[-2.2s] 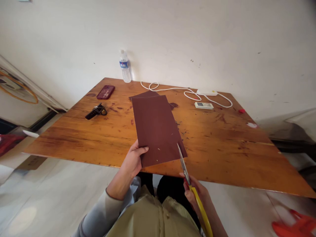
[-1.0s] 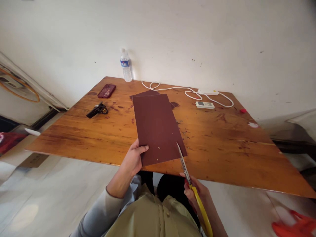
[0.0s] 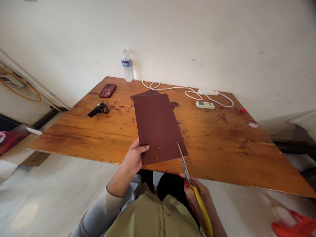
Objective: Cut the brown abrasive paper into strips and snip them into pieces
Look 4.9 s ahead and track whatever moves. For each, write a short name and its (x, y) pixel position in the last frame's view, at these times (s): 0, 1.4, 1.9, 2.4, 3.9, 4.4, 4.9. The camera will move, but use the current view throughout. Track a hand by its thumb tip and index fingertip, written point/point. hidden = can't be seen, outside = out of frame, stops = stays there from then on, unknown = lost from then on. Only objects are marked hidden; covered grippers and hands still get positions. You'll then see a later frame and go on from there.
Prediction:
yellow and red handled scissors: (190, 182) (189, 183) (189, 182) (188, 187) (183, 202) stops
brown abrasive paper sheet: (159, 128) (159, 130) (161, 132) (161, 135) (155, 154) stops
left hand: (153, 147)/(151, 137) (153, 148)/(151, 138) (156, 150)/(154, 139) (153, 155)/(152, 144) (147, 175)/(147, 161) (149, 178)/(149, 165) (149, 179)/(149, 165)
right hand: (182, 184)/(178, 175) (184, 185)/(177, 176) (185, 182)/(177, 172) (180, 187)/(176, 177) (174, 206)/(170, 196) (177, 206)/(172, 191) (173, 204)/(170, 193)

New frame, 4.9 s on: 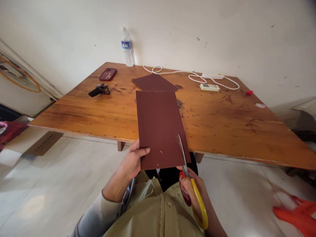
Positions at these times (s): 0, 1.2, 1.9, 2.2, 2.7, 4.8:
brown abrasive paper sheet: (161, 128) (160, 129) (163, 132) (163, 132) (163, 133) (164, 137)
left hand: (154, 149)/(153, 139) (154, 149)/(152, 137) (156, 152)/(155, 140) (156, 152)/(156, 140) (157, 153)/(156, 142) (157, 158)/(156, 144)
right hand: (179, 176)/(175, 169) (179, 174)/(175, 171) (182, 170)/(181, 177) (181, 171)/(183, 180) (182, 171)/(182, 179) unknown

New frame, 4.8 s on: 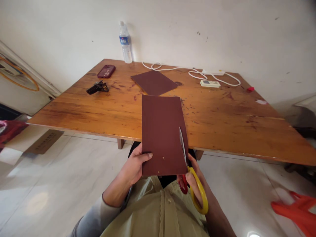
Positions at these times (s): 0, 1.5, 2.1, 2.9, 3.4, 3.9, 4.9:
brown abrasive paper sheet: (163, 134) (163, 135) (164, 135) (162, 135) (163, 138) (163, 140) (167, 146)
left hand: (156, 155)/(155, 141) (157, 155)/(157, 142) (157, 155)/(158, 142) (156, 154)/(156, 142) (156, 156)/(156, 143) (156, 159)/(155, 145) (158, 166)/(160, 152)

